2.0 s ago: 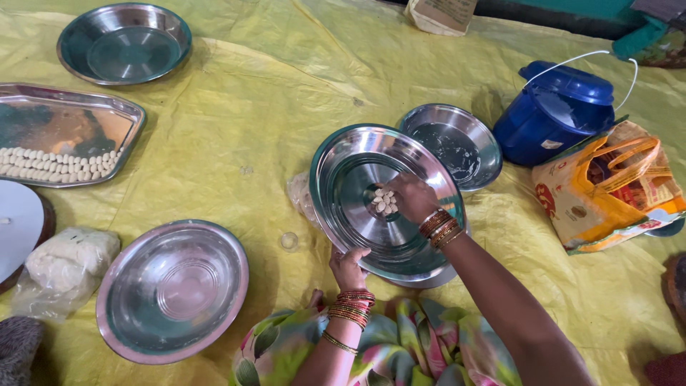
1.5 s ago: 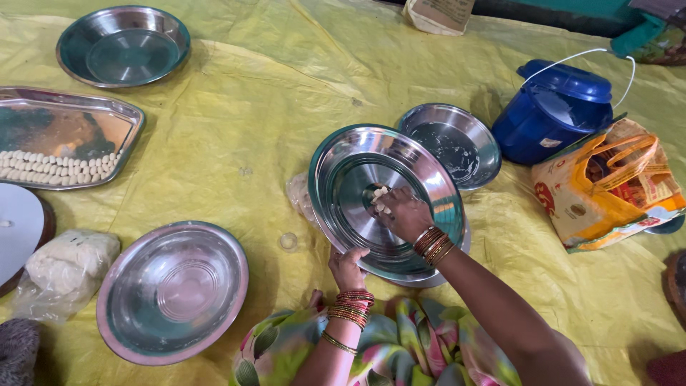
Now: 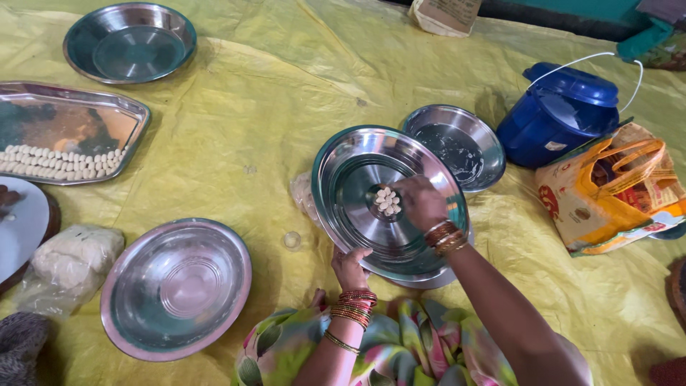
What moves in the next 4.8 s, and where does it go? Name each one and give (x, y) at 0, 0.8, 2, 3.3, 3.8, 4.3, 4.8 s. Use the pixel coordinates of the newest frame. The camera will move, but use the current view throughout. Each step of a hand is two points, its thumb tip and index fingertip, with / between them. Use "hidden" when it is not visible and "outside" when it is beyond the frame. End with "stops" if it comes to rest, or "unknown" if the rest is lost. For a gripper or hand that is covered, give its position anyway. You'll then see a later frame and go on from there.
large round steel plate: (389, 204) (363, 193) (390, 200) (385, 198) (386, 199) (374, 194) (359, 193)
small dough piece: (381, 200) (356, 193) hidden hidden hidden hidden hidden
small dough piece: hidden (444, 260) (417, 196) (402, 199) (401, 200) (390, 195) (376, 193)
left hand: (366, 249)/(355, 237) (339, 247)/(330, 237) (362, 253)/(351, 239) (362, 251)/(350, 236) (363, 252)/(351, 236) (354, 248)/(342, 233) (343, 247)/(330, 233)
right hand: (404, 193)/(395, 185) (444, 263)/(452, 258) (427, 193)/(424, 193) (412, 198)/(413, 196) (407, 199)/(408, 197) (468, 191)/(468, 184) (457, 249)/(467, 250)

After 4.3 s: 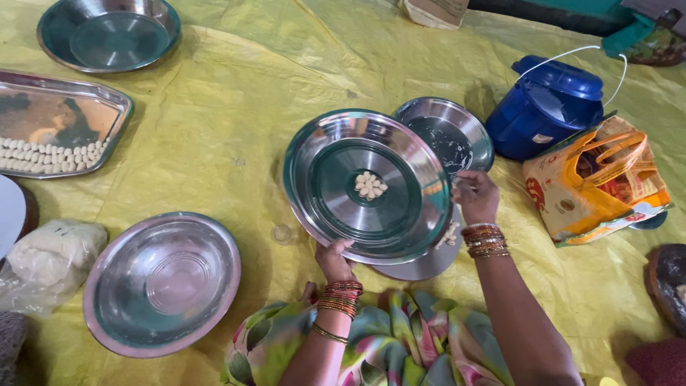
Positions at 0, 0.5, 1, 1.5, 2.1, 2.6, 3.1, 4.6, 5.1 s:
large round steel plate: (368, 187) (353, 186) (355, 187) (360, 190) (378, 195) (379, 196) stops
small dough piece: (384, 188) (370, 186) (371, 188) (376, 191) hidden hidden hidden hidden hidden
small dough piece: hidden hidden (452, 243) (464, 227) (385, 203) (385, 204) (385, 207) (389, 207) (391, 208)
right hand: (461, 184)/(461, 177) (449, 242)/(458, 243) (450, 247)/(456, 243) (472, 229)/(470, 225) (392, 209)/(390, 201) (391, 210)/(391, 204) (390, 215)/(389, 204) (394, 214)/(397, 207) (405, 205)/(405, 198)

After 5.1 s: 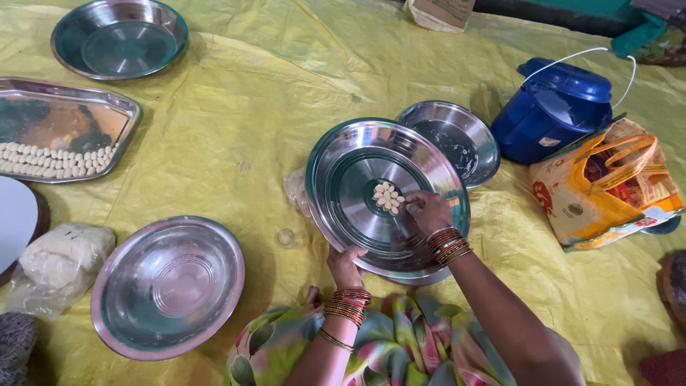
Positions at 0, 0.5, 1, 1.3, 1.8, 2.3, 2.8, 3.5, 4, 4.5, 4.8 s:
large round steel plate: (387, 197) (376, 195) (360, 191) (363, 191) (364, 191) (365, 191) (382, 195) (391, 197) (391, 198) (385, 196) (369, 196)
small dough piece: (394, 210) (386, 208) (371, 203) (374, 204) (374, 205) (375, 204) (390, 208) (398, 210) (397, 210) (393, 209) (379, 208)
small dough piece: hidden hidden hidden (457, 242) (455, 243) (476, 234) (407, 197) (406, 188) (403, 187) (397, 187) (382, 185)
left hand: (361, 250)/(348, 232) (355, 248)/(343, 232) (344, 244)/(332, 229) (346, 245)/(332, 229) (347, 245)/(334, 229) (347, 245)/(335, 229) (356, 248)/(347, 233) (363, 247)/(353, 233) (364, 247)/(354, 233) (360, 248)/(349, 234) (349, 248)/(335, 232)
right hand: (408, 207)/(409, 200) (455, 186)/(454, 179) (462, 239)/(465, 236) (456, 244)/(465, 242) (455, 243)/(459, 242) (473, 238)/(471, 237) (411, 198)/(411, 196) (413, 185)/(406, 183) (408, 184)/(403, 183) (444, 171)/(440, 165) (464, 212)/(461, 206)

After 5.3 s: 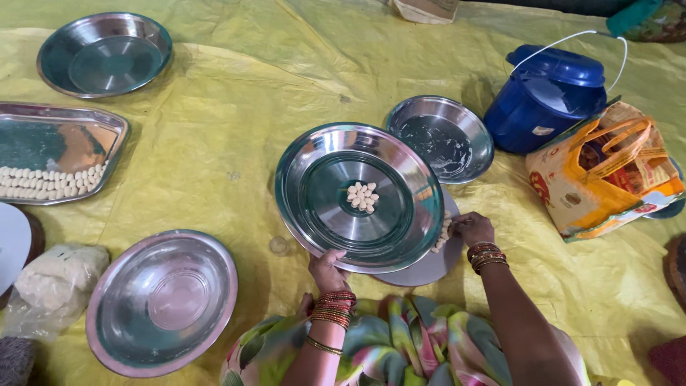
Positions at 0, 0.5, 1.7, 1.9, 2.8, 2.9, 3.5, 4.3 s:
large round steel plate: (359, 197) (379, 200) (398, 207) (399, 207) (394, 206) (394, 205) (355, 193) (360, 195)
small dough piece: (370, 209) (386, 212) hidden hidden hidden hidden hidden hidden
small dough piece: (371, 187) (391, 189) hidden hidden hidden hidden hidden hidden
small dough piece: (449, 223) (476, 170) (405, 190) (406, 189) (398, 188) (397, 188) (357, 177) (363, 178)
left hand: (339, 253)/(326, 236) (351, 253)/(340, 238) (365, 255)/(353, 242) (365, 255)/(355, 242) (362, 254)/(354, 244) (362, 254)/(352, 244) (339, 249)/(326, 235) (341, 249)/(329, 234)
right hand: (456, 225)/(457, 222) (485, 169)/(483, 167) (411, 187)/(404, 184) (412, 186)/(405, 181) (411, 192)/(406, 192) (412, 194)/(405, 191) (454, 208)/(450, 199) (461, 218)/(458, 216)

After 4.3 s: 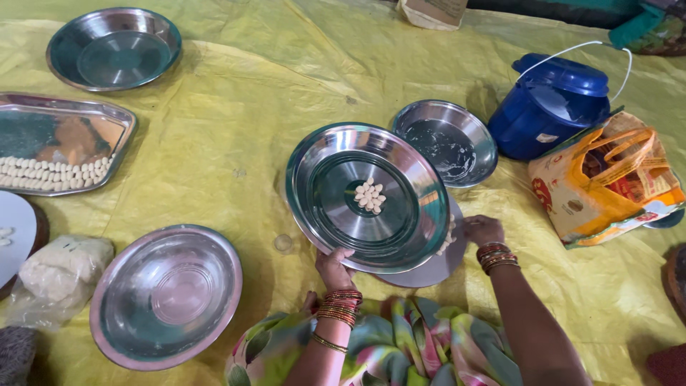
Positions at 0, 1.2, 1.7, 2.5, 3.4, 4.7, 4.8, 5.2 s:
large round steel plate: (368, 197) (402, 207) (404, 207) (377, 193) (361, 193) stops
small dough piece: (456, 224) (398, 186) (395, 191) (369, 177) (353, 178) stops
left hand: (347, 251)/(335, 236) (369, 255)/(346, 234) (369, 254)/(350, 243) (352, 248)/(342, 236) (343, 248)/(330, 232) stops
right hand: (465, 224)/(462, 222) (400, 183)/(403, 183) (396, 185)/(400, 186) (469, 158)/(467, 159) (448, 218)/(453, 212) (450, 218)/(454, 212) (448, 218)/(452, 212) (452, 214)/(453, 210)

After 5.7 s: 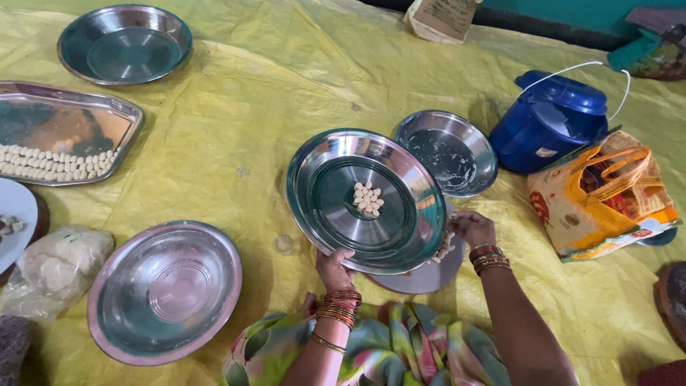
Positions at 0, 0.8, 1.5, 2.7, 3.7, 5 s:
large round steel plate: (367, 200) (384, 203) (418, 223) (415, 223) (409, 221) (362, 196)
small dough piece: (358, 187) (376, 187) hidden hidden hidden hidden
small dough piece: (451, 219) (436, 181) (404, 200) (399, 207) (393, 210) (347, 193)
left hand: (348, 252)/(336, 237) (356, 253)/(347, 240) (371, 258)/(367, 249) (370, 258)/(369, 249) (364, 256)/(359, 242) (337, 251)/(325, 236)
right hand: (459, 217)/(456, 214) (444, 179)/(439, 178) (407, 197)/(400, 198) (407, 198)/(392, 198) (423, 178)/(417, 173) (461, 230)/(466, 226)

